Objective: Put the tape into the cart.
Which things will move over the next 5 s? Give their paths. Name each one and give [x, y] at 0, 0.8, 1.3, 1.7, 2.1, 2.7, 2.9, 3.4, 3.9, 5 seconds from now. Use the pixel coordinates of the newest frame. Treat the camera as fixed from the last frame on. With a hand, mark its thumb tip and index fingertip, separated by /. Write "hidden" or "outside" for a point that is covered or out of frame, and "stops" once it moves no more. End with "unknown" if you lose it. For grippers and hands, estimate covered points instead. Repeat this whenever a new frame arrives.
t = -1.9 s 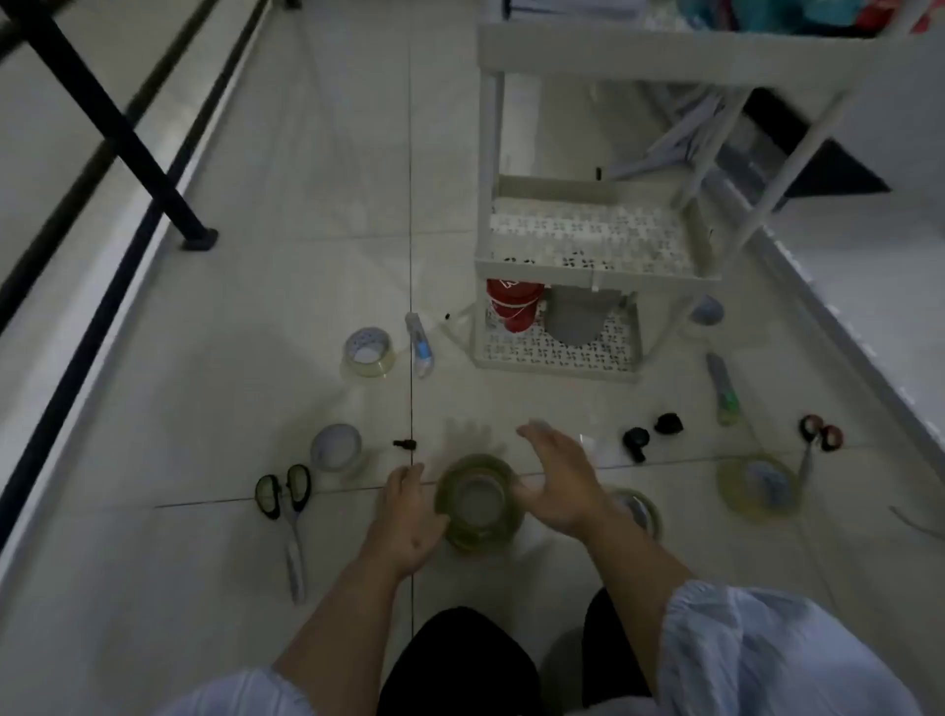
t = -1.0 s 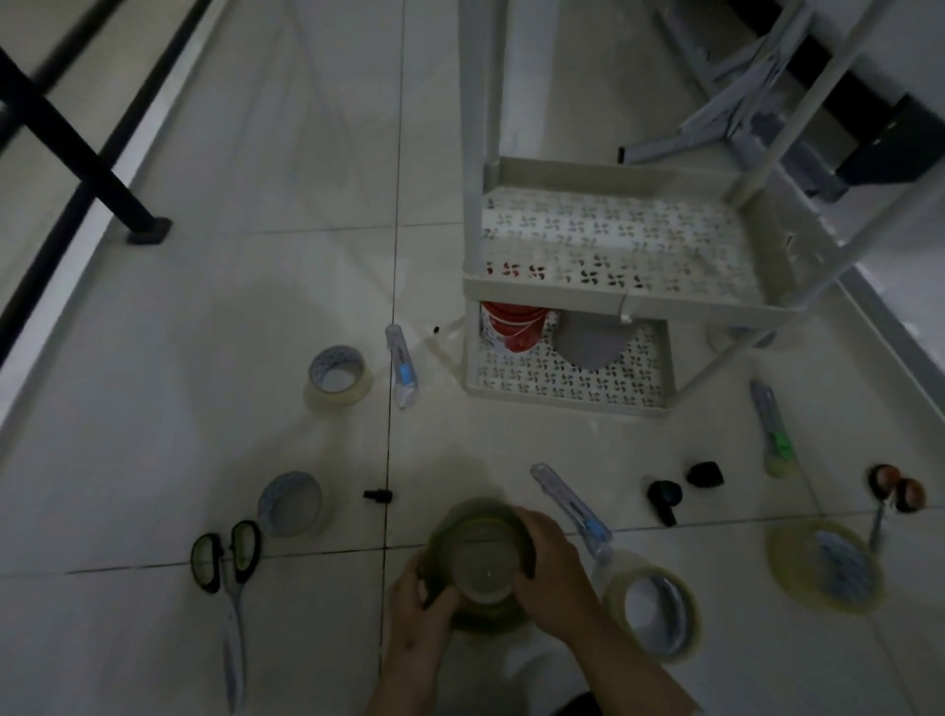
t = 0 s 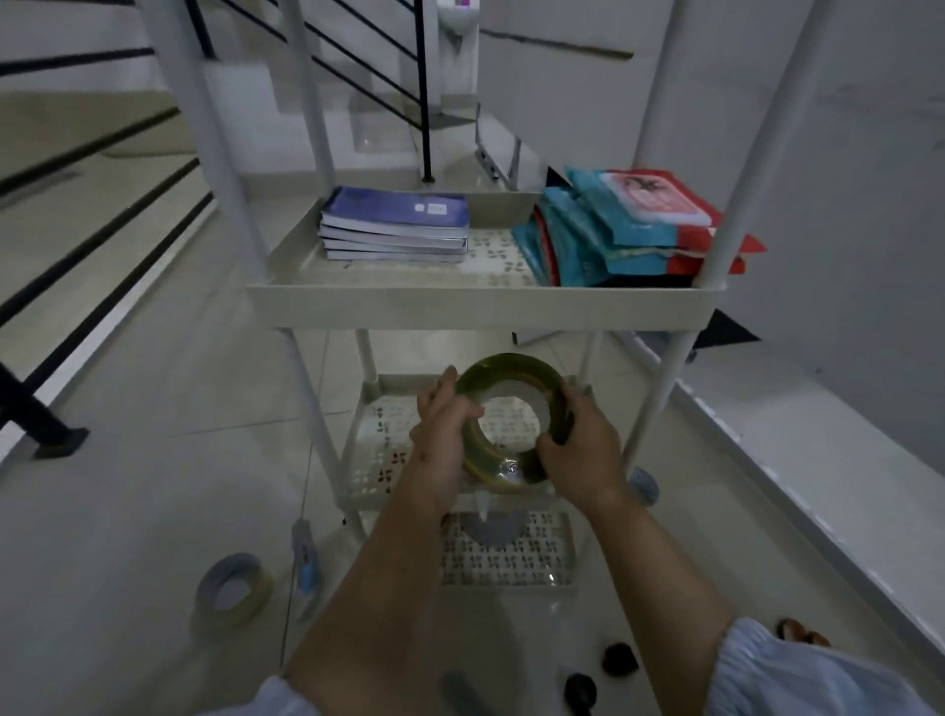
yellow and black striped tape roll: [511, 421] [535, 408] [543, 417] stops
thick yellowish clear tape roll: outside outside outside outside outside outside outside [592, 591] [485, 418] [471, 393]
left hand: [485, 412]/[464, 360] [530, 395]/[494, 358] [475, 455]/[458, 420] [500, 703]/[498, 643] outside outside outside/[733, 711] [628, 652]/[574, 583] [487, 456]/[472, 387] [462, 405]/[447, 367]
right hand: [543, 432]/[548, 385] [548, 410]/[564, 383] [512, 477]/[506, 441] [558, 679]/[552, 631] outside outside outside/[774, 712] [629, 635]/[623, 564] [490, 436]/[493, 405] [502, 421]/[486, 362]

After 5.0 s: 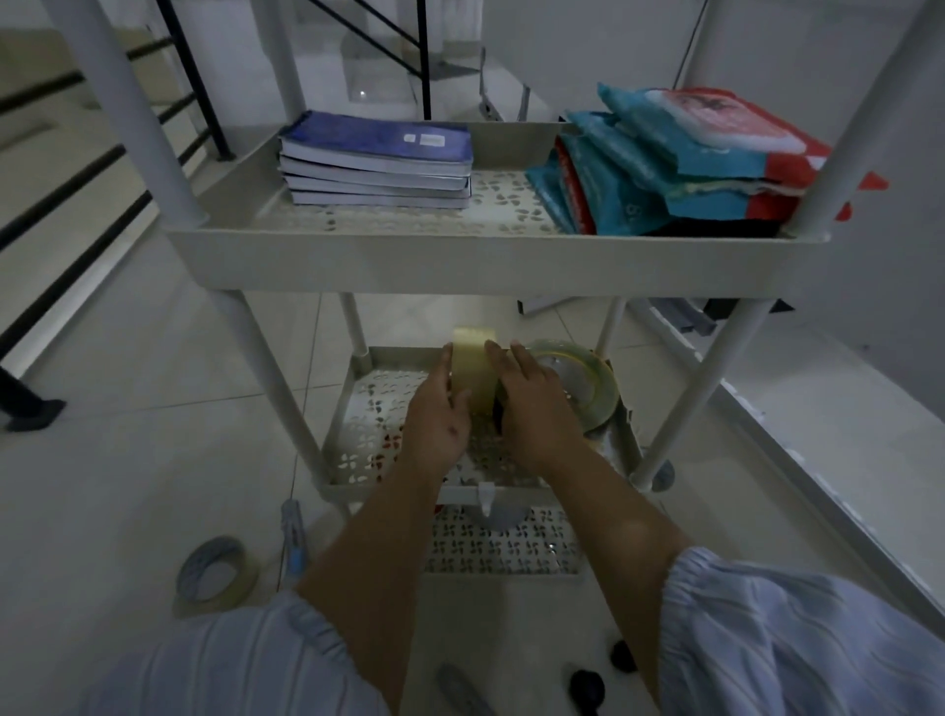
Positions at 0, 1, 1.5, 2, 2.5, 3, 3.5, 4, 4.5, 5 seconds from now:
thin clear tape roll with patterned core: [660, 477] [660, 477] [660, 477] [654, 473] [682, 510] [709, 580] [557, 535] [496, 427] [480, 433] [475, 431]
left hand: [463, 383]/[446, 339] [631, 560]/[625, 504] [687, 543]/[660, 498] [666, 489]/[641, 463] [689, 529]/[647, 487] [725, 597]/[666, 529] [565, 567]/[544, 501] [497, 449]/[487, 408] [481, 449]/[475, 406] [463, 441]/[468, 415]
right hand: [510, 402]/[492, 334] [681, 573]/[655, 519] [717, 531]/[710, 484] [660, 491]/[679, 465] [680, 532]/[704, 494] [700, 622]/[741, 555] [540, 583]/[586, 486] [485, 461]/[521, 390] [472, 463]/[509, 394] [478, 458]/[501, 394]

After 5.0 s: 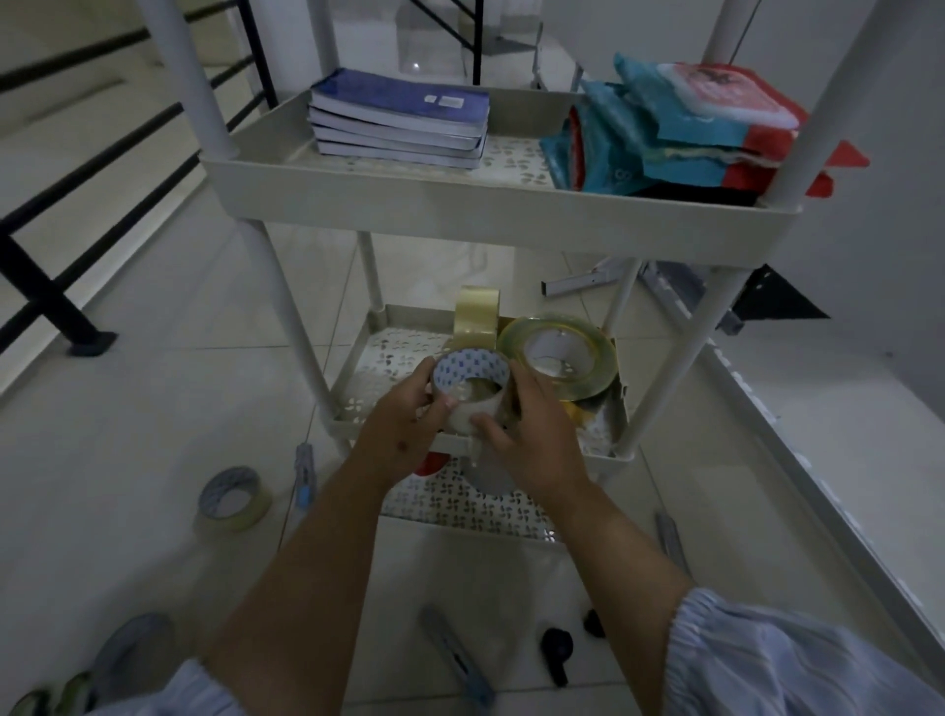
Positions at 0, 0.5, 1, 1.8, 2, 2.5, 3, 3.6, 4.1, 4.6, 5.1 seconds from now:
thin clear tape roll with patterned core: [471, 387] [468, 399] [454, 404] stops
yellowish clear tape roll: outside outside outside outside outside [403, 458] [407, 307] [436, 320] [442, 322] stops
left hand: [458, 393]/[464, 369] [458, 414]/[458, 378] [464, 467]/[427, 424] outside outside/[494, 697] [455, 452]/[383, 390] [413, 332]/[406, 278] [431, 342]/[427, 296] [446, 324]/[441, 311] [323, 476]/[315, 440] [131, 581]/[117, 541]
right hand: [470, 411]/[500, 355] [479, 417]/[497, 375] [534, 479]/[535, 440] outside [525, 711]/[509, 662] [429, 456]/[446, 386] [424, 335]/[423, 295] [456, 350]/[455, 311] [453, 359]/[453, 310] [372, 463]/[362, 416] [217, 533]/[218, 476]

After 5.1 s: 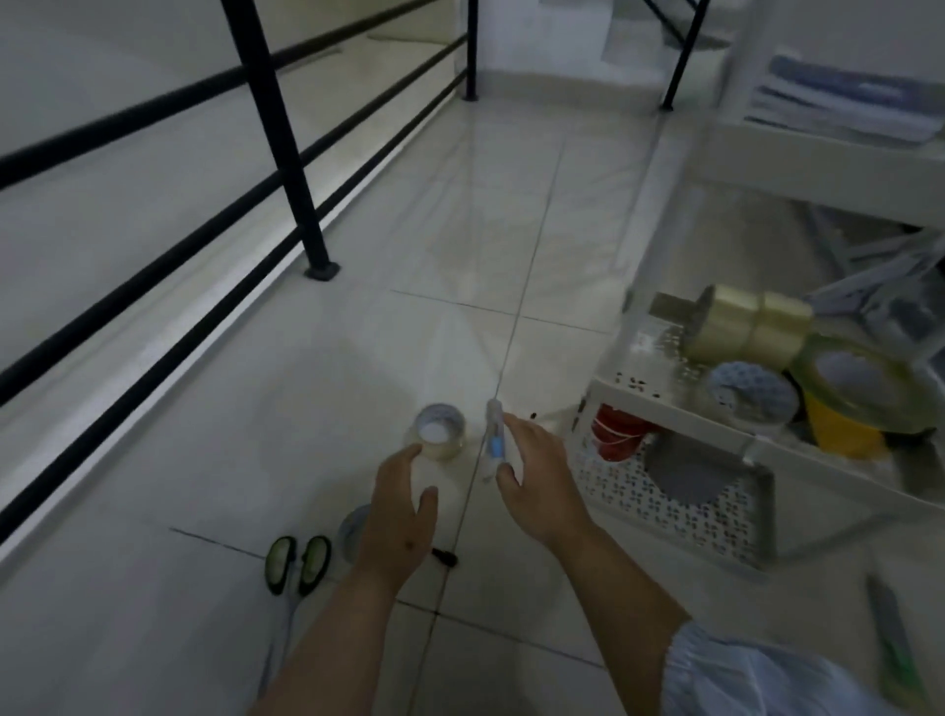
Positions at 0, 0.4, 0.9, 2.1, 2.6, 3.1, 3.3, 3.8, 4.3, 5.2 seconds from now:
pale clear tape roll: [439, 431] [439, 431] [441, 428] [631, 413] [717, 310] [704, 286] [694, 289] [683, 307] stops
left hand: [434, 475]/[417, 439] [414, 443]/[392, 415] [441, 450]/[423, 419] [626, 458]/[634, 410] [704, 327]/[715, 310] [680, 295]/[697, 285] [681, 295]/[686, 280] [677, 309]/[675, 288] [682, 306]/[659, 286] [434, 527]/[415, 499]
right hand: [501, 457]/[504, 408] [452, 437]/[461, 401] [446, 452]/[464, 423] [635, 452]/[657, 386] [718, 355]/[737, 291] [709, 331]/[746, 278] [723, 343]/[736, 294] [732, 345]/[733, 301] [722, 351]/[733, 305] [513, 505]/[502, 462]

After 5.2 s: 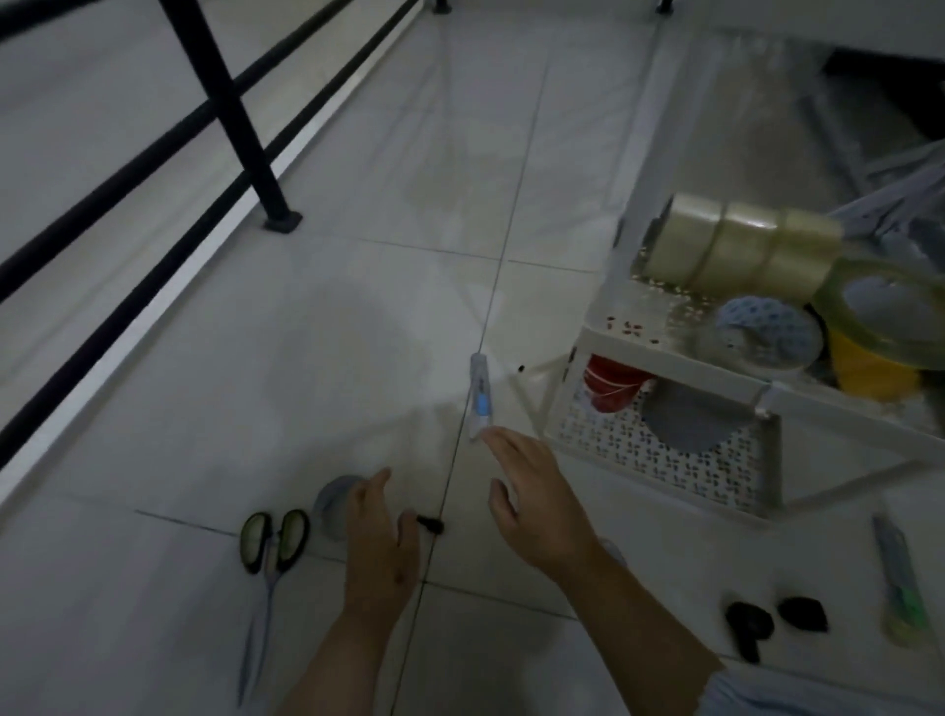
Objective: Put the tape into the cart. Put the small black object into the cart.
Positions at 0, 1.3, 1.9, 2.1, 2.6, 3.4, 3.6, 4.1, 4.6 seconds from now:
thin clear tape roll with patterned core: [340, 508] [521, 414] [720, 281] [702, 274] [673, 309] stops
small black blocky object: [803, 613] [803, 613] [803, 613] [803, 613] [803, 613] [803, 613] [803, 613] [784, 614] [798, 564]
left hand: [410, 501]/[389, 471] [509, 449]/[475, 383] [752, 354]/[693, 263] [754, 354]/[729, 274] [710, 368]/[680, 315] [730, 609]/[701, 531] [763, 655]/[711, 572] [760, 636]/[735, 571] [808, 594]/[806, 525]
right hand: [494, 475]/[481, 428] [505, 456]/[540, 384] [715, 320]/[750, 255] [710, 305]/[721, 259] [707, 337]/[722, 297] [754, 603]/[758, 561] [765, 656]/[774, 606] [786, 643]/[784, 601] [800, 580]/[807, 539]

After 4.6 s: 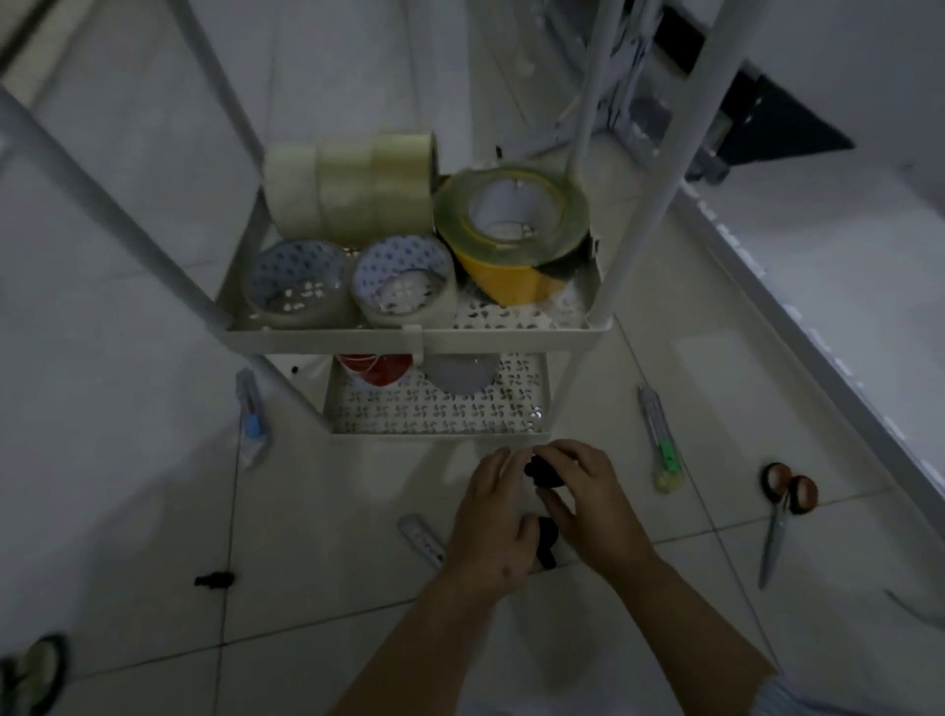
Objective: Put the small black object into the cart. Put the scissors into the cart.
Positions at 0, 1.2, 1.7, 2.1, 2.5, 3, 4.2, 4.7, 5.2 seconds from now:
small black blocky object: [543, 471] [500, 313] [500, 313] [500, 313] [500, 313] [500, 313] [500, 313] hidden hidden
small black round object with stem: [546, 539] [546, 539] [546, 539] [541, 525] [543, 409] [548, 288] [546, 313] hidden hidden
left hand: [533, 503]/[526, 437] [496, 473]/[486, 398] [527, 567]/[500, 509] [530, 560]/[508, 498] [531, 477]/[516, 397] [543, 366]/[519, 280] [713, 518]/[716, 446] [795, 546]/[744, 487] [783, 561]/[744, 529]
right hand: [543, 486]/[535, 449] [538, 432]/[547, 384] [535, 547]/[553, 495] [539, 534]/[542, 511] [542, 424]/[549, 386] [551, 328]/[539, 280] [769, 526]/[795, 483] [775, 549]/[797, 529] [774, 546]/[783, 546]

